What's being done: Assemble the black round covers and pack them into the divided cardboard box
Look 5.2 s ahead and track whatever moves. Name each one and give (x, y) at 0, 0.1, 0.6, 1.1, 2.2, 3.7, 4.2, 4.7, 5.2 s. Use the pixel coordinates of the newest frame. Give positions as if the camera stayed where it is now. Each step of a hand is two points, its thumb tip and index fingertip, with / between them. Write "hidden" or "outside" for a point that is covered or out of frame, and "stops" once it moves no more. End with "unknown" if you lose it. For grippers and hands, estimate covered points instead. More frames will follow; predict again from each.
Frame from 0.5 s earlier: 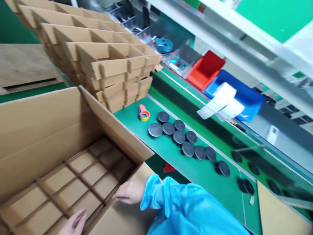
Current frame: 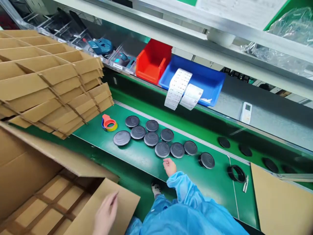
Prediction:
black round cover: (162, 149) (162, 149) (168, 148) (92, 216) (57, 191) hidden hidden hidden (55, 191)
black round cover: (177, 150) (177, 150) (177, 150) (140, 186) (76, 175) hidden hidden hidden (75, 174)
black round cover: (191, 148) (191, 148) (191, 148) (191, 148) (191, 148) (191, 148) (191, 152) (191, 160) outside
black round cover: (207, 160) (207, 160) (207, 160) (207, 160) (207, 160) (207, 160) (204, 156) (188, 163) (74, 219)
left hand: (116, 199)/(120, 191) (148, 173)/(151, 163) (171, 153)/(172, 146) (96, 234)/(85, 197) (65, 191)/(56, 185) unknown
right hand: (163, 161)/(162, 160) (172, 158)/(174, 147) (178, 158)/(175, 144) (143, 202)/(128, 177) (80, 179)/(80, 170) (184, 149)/(188, 139) (199, 160)/(206, 147) (189, 171)/(188, 151) (69, 234)/(51, 205)

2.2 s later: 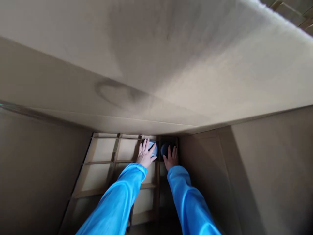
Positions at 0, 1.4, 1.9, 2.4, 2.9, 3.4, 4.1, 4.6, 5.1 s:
black round cover: outside outside outside hidden outside (154, 177) (152, 170) (153, 169) (151, 172)
black round cover: hidden hidden hidden hidden hidden (174, 177) (168, 171) (170, 173) (170, 173)

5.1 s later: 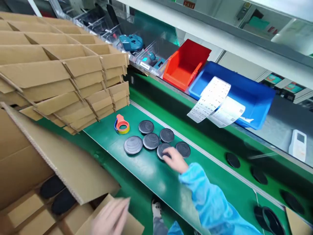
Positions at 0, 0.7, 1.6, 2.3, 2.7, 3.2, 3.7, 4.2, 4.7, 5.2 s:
black round cover: (164, 151) (176, 177) outside outside outside stops
black round cover: (182, 149) (187, 173) (6, 230) (20, 223) (10, 224) (15, 222) stops
black round cover: (151, 141) (151, 141) (151, 141) (151, 141) (151, 141) (151, 141) (151, 141) (151, 144) (164, 155) outside
black round cover: (167, 135) (167, 135) (167, 135) (167, 135) (167, 135) (167, 135) (167, 135) (164, 138) (175, 161) outside
right hand: (163, 158)/(162, 151) (185, 182)/(186, 163) outside/(7, 215) (30, 221)/(27, 212) (25, 229)/(24, 218) outside outside (164, 147)/(162, 133) (174, 169)/(171, 152) outside

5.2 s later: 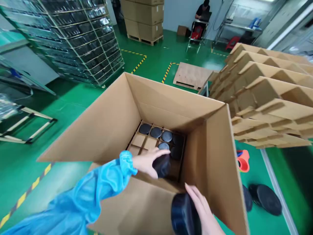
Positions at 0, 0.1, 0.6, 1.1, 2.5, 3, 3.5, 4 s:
black round cover: (162, 164) (146, 140) (141, 137) (141, 138) (141, 141) stops
black round cover: (185, 214) (162, 161) (151, 141) (149, 140) (153, 143) stops
black round cover: (247, 198) (247, 198) (247, 198) (247, 198) (247, 198) (243, 197) outside (161, 156)
black round cover: (268, 199) (268, 199) (268, 199) (268, 199) (268, 199) (256, 193) (264, 218) (181, 204)
left hand: (156, 177)/(168, 151) (144, 151)/(150, 134) (141, 145)/(145, 134) (142, 145)/(145, 137) (176, 184)/(173, 182) (245, 217)/(248, 191) outside (156, 167)/(167, 152)
right hand: (174, 207)/(178, 171) (160, 175)/(167, 150) (148, 149)/(151, 137) (145, 150)/(148, 138) unknown

